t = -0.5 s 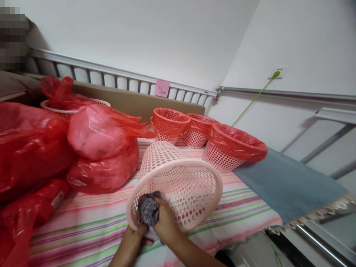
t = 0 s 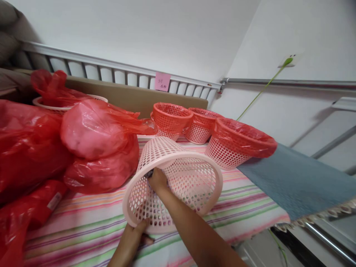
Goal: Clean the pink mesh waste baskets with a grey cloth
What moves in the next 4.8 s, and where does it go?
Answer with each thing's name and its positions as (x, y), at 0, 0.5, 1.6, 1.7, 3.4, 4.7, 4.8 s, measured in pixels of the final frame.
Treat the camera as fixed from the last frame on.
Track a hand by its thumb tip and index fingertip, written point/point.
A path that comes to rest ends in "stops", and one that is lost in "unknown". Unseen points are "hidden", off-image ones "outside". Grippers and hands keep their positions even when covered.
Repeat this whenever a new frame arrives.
grey cloth: (149, 174) (152, 183) (154, 176) (154, 175) (158, 183) (153, 183) (155, 184)
left hand: (150, 216)/(148, 211) (152, 218)/(147, 208) (146, 211)/(144, 201) (144, 208)/(141, 197) (151, 216)/(150, 215) (152, 213)/(153, 215) (152, 213)/(153, 214)
right hand: (150, 174)/(150, 170) (151, 186)/(151, 179) unknown

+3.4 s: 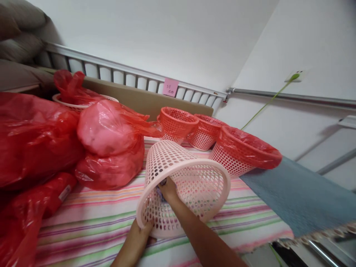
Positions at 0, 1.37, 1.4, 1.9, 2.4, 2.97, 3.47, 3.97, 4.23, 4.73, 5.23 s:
light pink mesh waste basket: (181, 188) (180, 188) (180, 188) (182, 187) (182, 186) (181, 188) (191, 195) (186, 193) (185, 192) stops
grey cloth: (162, 185) (157, 184) (158, 185) (158, 206) (158, 209) (158, 214) (166, 197) (173, 185) (159, 208) (161, 195) hidden
left hand: (155, 216)/(153, 216) (157, 213)/(155, 216) (157, 213)/(156, 215) (158, 212)/(157, 207) (155, 212)/(155, 204) (151, 222)/(155, 206) (162, 230)/(163, 225) (153, 217)/(156, 208) (153, 220)/(158, 211) (153, 223)/(155, 223) (159, 225)/(162, 222)
right hand: (157, 180)/(159, 173) (156, 180)/(156, 174) (156, 183)/(156, 177) (164, 221)/(159, 206) unknown

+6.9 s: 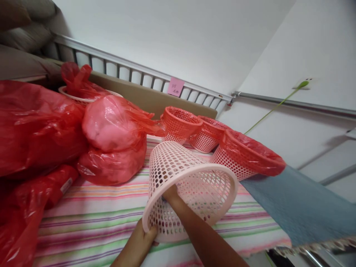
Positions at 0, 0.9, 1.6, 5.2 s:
grey cloth: (164, 196) (160, 195) (164, 191) (163, 210)
left hand: (159, 222)/(161, 218) (157, 220)/(155, 221) (159, 219)/(158, 221) (159, 227)/(162, 225)
right hand: (159, 181)/(156, 176) (158, 193)/(155, 185) (157, 177)/(156, 172) (159, 192)/(157, 185)

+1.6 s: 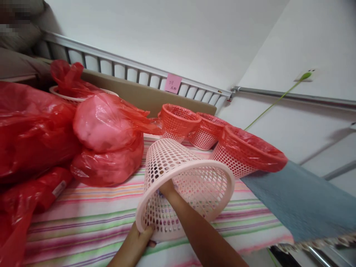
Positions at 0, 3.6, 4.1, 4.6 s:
grey cloth: (161, 191) (161, 210) hidden hidden
left hand: (156, 220)/(155, 222) (155, 229)/(159, 226) (158, 225)/(161, 223) (160, 227)/(161, 223)
right hand: (154, 177)/(153, 172) (157, 192)/(155, 184) unknown

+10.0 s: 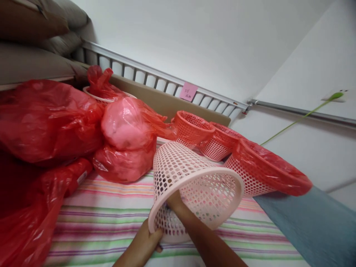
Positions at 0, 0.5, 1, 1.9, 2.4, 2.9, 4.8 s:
grey cloth: hidden hidden (168, 214) (166, 209) (167, 203) (168, 197) (169, 206)
left hand: (163, 229)/(166, 226) (166, 222)/(165, 212) (170, 223)/(168, 215) (168, 219)/(165, 222) (164, 222)/(166, 219) (166, 224)/(166, 219) (153, 207)/(154, 192)

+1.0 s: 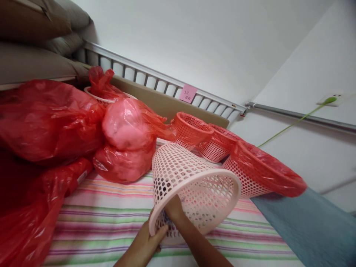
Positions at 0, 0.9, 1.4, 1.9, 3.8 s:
grey cloth: (167, 214) (165, 210) (166, 203) (167, 197) (168, 206)
left hand: (169, 222)/(167, 214) (167, 219)/(164, 222) (163, 221)/(165, 218) (165, 224)/(165, 219) (153, 206)/(153, 192)

